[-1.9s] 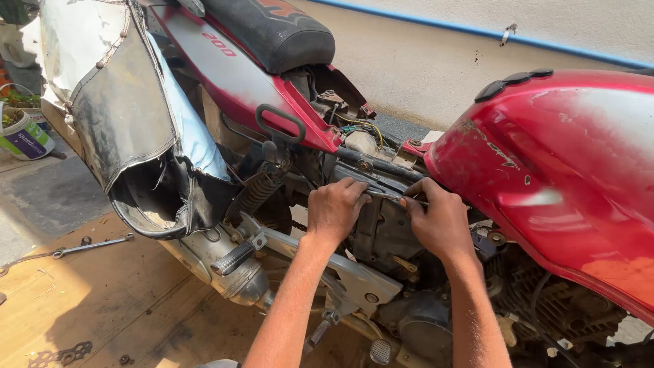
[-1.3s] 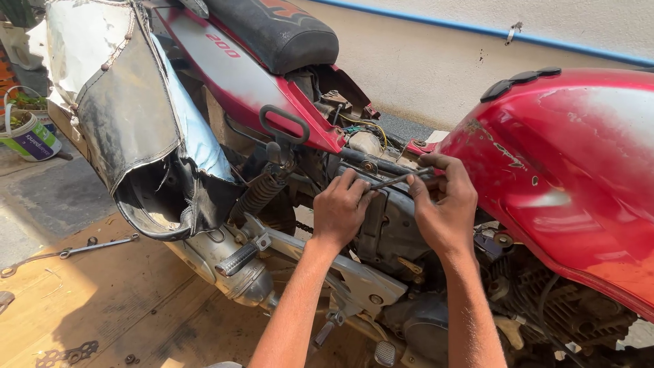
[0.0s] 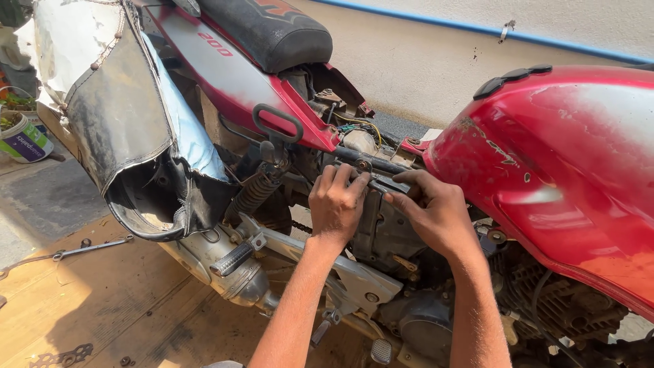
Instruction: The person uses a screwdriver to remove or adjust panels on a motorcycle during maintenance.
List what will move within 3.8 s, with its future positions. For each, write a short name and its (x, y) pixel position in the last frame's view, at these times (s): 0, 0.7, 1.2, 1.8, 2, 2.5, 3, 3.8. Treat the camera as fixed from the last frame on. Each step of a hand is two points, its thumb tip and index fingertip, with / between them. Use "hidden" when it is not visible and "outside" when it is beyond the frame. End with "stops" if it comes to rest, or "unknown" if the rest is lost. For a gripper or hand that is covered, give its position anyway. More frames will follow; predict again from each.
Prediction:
left hand: (364, 186)/(366, 173) (361, 202)/(360, 174) (360, 198)/(358, 183) (359, 196)/(353, 185) (358, 194)/(351, 188) (357, 191)/(351, 186) (360, 193)/(355, 183) (365, 194)/(357, 184)
right hand: (389, 198)/(399, 177) (405, 204)/(406, 197) (397, 200)/(400, 193) (396, 197)/(400, 190) (394, 196)/(398, 189) (392, 196)/(398, 189) (395, 198)/(402, 191) (407, 194)/(413, 188)

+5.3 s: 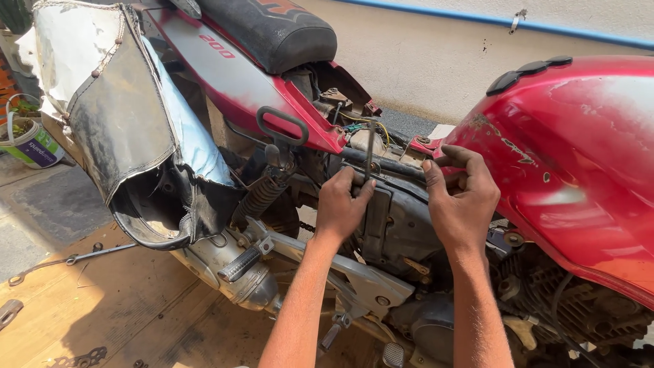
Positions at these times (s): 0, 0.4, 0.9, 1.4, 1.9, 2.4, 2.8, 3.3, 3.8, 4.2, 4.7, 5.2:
thin metal screwdriver (L-shaped key): (369, 156) (332, 155) (391, 189) (397, 203) (397, 203) (396, 200) (396, 198) (395, 179) (390, 167) (359, 152) (393, 180) (394, 194)
left hand: (373, 182)/(359, 186) (355, 179)/(344, 191) (373, 197)/(368, 186) (367, 200)/(363, 181) (366, 202)/(361, 186) (369, 202)/(365, 188) (369, 197)/(364, 187) (364, 191)/(359, 190) (376, 185)/(368, 176) (369, 175)/(356, 173) (367, 191)/(365, 179) (372, 190)/(371, 177)
right hand: (427, 163)/(445, 149) (418, 169)/(428, 157) (399, 186)/(401, 181) (412, 210)/(410, 199) (411, 210)/(408, 199) (411, 205)/(408, 197) (409, 199)/(408, 190) (404, 170)/(419, 158) (396, 160)/(417, 140) (408, 160)/(421, 146) (390, 203)/(399, 188) (391, 203)/(396, 185)

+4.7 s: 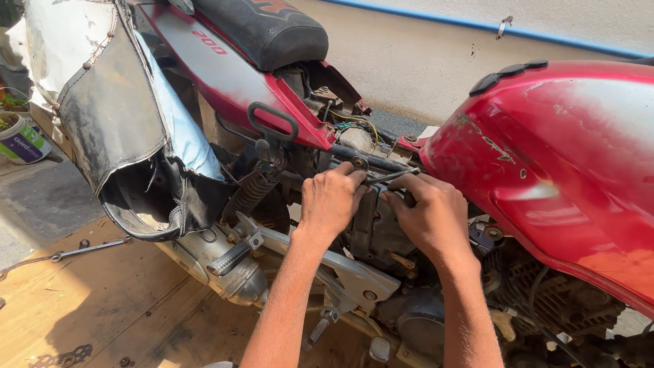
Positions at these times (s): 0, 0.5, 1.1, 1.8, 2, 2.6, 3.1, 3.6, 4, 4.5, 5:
thin metal screwdriver (L-shaped key): (388, 177) (389, 190) (386, 196) (388, 197) (388, 193) (372, 154) (340, 148) (392, 195) (387, 200) stops
left hand: (363, 187)/(361, 176) (368, 187)/(367, 174) (354, 183)/(345, 173) (356, 194)/(354, 181) (362, 195)/(355, 185) (364, 185)/(357, 179) (361, 179)/(355, 182) (367, 191)/(367, 178) (358, 202)/(353, 177) (357, 200)/(353, 181) (358, 198)/(354, 184)
right hand: (386, 199)/(394, 184) (387, 199)/(392, 182) (391, 199)/(396, 192) (385, 200)/(396, 192) (386, 197)/(403, 185) (424, 167)/(432, 169) (418, 167)/(429, 165) (401, 196)/(404, 193) (397, 205)/(403, 200) (394, 207)/(401, 199) (387, 204)/(397, 198)

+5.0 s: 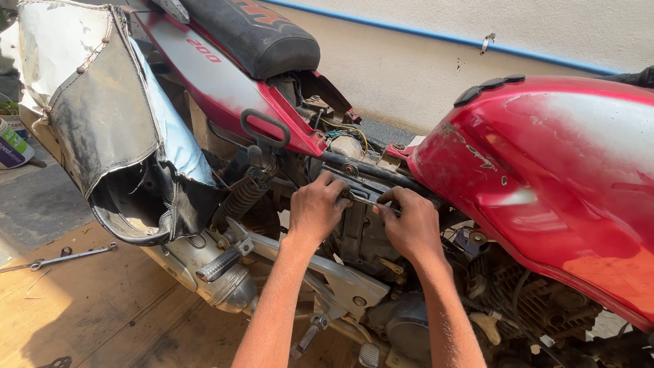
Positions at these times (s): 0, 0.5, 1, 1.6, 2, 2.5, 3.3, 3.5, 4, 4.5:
thin metal screwdriver (L-shaped key): (374, 204) (371, 208) (366, 209) (372, 202) (374, 192) (379, 185) (326, 165) (305, 170) (367, 196) (370, 209)
left hand: (347, 202)/(343, 189) (347, 203)/(346, 189) (347, 200)/(346, 187) (350, 204)/(345, 188) (353, 200)/(351, 185) (355, 194)/(350, 185) (345, 185)/(335, 192) (336, 182)/(332, 182) (340, 208)/(340, 195) (343, 204)/(325, 187)
right hand: (375, 207)/(384, 202) (367, 209)/(389, 199) (365, 210)/(378, 214) (368, 203)/(383, 198) (367, 196)/(382, 177) (384, 165)/(398, 166) (378, 172)/(396, 150) (379, 170)/(396, 151) (361, 199)/(365, 175) (380, 219)/(384, 210)

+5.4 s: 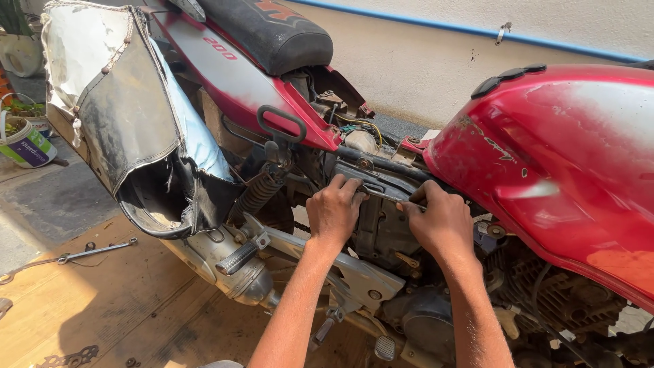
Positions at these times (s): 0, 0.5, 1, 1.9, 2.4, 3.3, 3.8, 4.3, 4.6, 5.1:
thin metal screwdriver (L-shaped key): (393, 200) (395, 178) (335, 152) (391, 199) (387, 202) (392, 199) (336, 153) (398, 190) (398, 195) (395, 195)
left hand: (363, 196)/(357, 182) (374, 188)/(367, 179) (356, 173)/(353, 179) (366, 195)/(365, 178) (356, 199)/(354, 183) (366, 193)/(366, 184) (358, 178)/(352, 184) (372, 196)/(367, 189) (370, 195)/(367, 184) (363, 198)/(359, 180)
right hand: (401, 205)/(417, 200) (394, 186)/(420, 159) (398, 182)/(422, 157) (391, 202)/(401, 200) (387, 206)/(397, 205) (383, 194)/(400, 188) (422, 167)/(430, 171) (402, 177)/(429, 150) (397, 199)/(401, 189) (399, 199)/(401, 188)

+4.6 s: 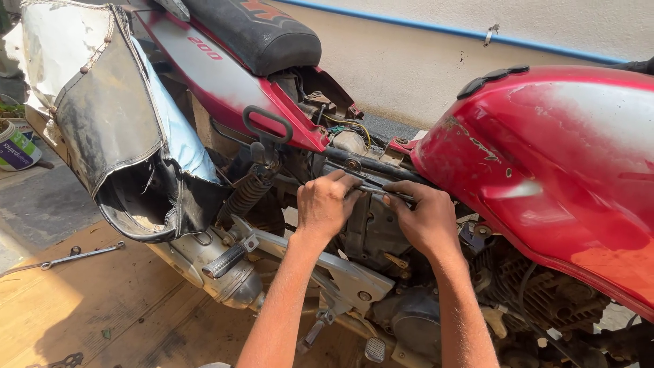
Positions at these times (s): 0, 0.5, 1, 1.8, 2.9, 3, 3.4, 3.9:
thin metal screwdriver (L-shaped key): (386, 193) (383, 193) (377, 193) (371, 191) (372, 171) (391, 182) (383, 189) (381, 190)
right hand: (385, 197)/(389, 187) (387, 197)/(388, 186) (381, 194)/(386, 187) (370, 191)/(382, 178) (381, 171)/(426, 145) (378, 177)/(413, 152) (398, 187)/(402, 180) (397, 188)/(395, 180)

